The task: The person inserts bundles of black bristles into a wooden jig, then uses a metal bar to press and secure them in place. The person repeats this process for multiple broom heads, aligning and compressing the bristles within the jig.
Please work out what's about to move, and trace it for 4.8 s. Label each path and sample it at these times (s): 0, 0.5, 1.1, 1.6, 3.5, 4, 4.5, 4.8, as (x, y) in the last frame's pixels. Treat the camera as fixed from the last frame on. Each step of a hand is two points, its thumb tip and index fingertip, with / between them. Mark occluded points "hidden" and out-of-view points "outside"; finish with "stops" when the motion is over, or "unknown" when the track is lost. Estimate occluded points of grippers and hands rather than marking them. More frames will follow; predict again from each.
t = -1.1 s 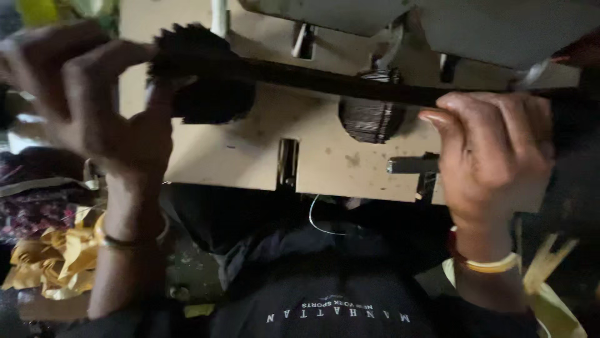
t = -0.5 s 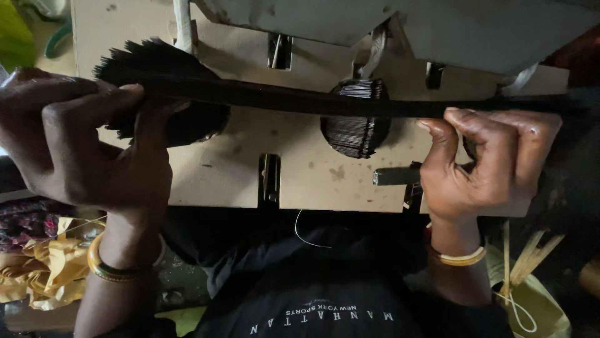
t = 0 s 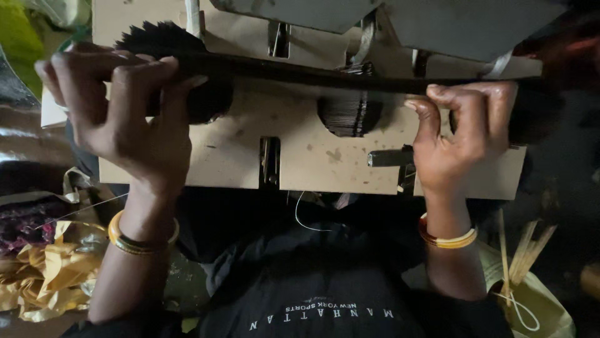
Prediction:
long dark metal strip: (305, 78) (312, 79) (317, 82) (321, 83) (332, 64) hidden hidden hidden
long dark metal strip: hidden hidden hidden hidden outside (368, 69) (354, 102) (352, 101)
left hand: (194, 79)/(168, 72) (198, 65)/(178, 65) (207, 72)/(207, 78) (209, 75)/(209, 75) unknown
right hand: (417, 88)/(438, 99) (442, 87)/(447, 95) (453, 88)/(454, 100) (441, 96)/(451, 106) (379, 9)/outside (542, 95)/(582, 79) outside/(586, 104) outside/(589, 109)

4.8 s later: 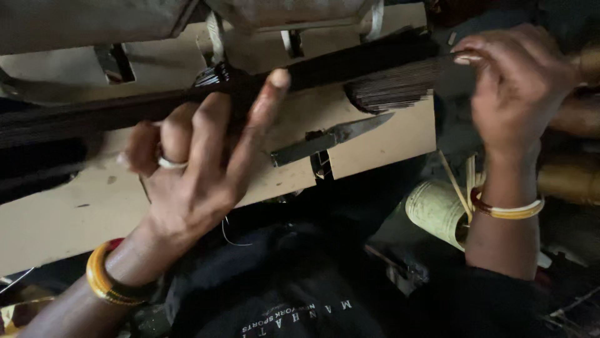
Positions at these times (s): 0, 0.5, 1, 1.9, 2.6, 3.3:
long dark metal strip: (211, 105) (214, 106) (187, 100) (177, 97) stops
left hand: (222, 127)/(276, 83) (217, 109)/(267, 66) (218, 114)/(219, 80) (210, 102)/(207, 95) (207, 98)/(207, 94) (207, 98)/outside
right hand: (472, 38)/(459, 41) (477, 38)/(459, 35) (458, 45)/(437, 35) (443, 41)/(426, 30) (436, 37)/(417, 25) (358, 90)/(331, 21)

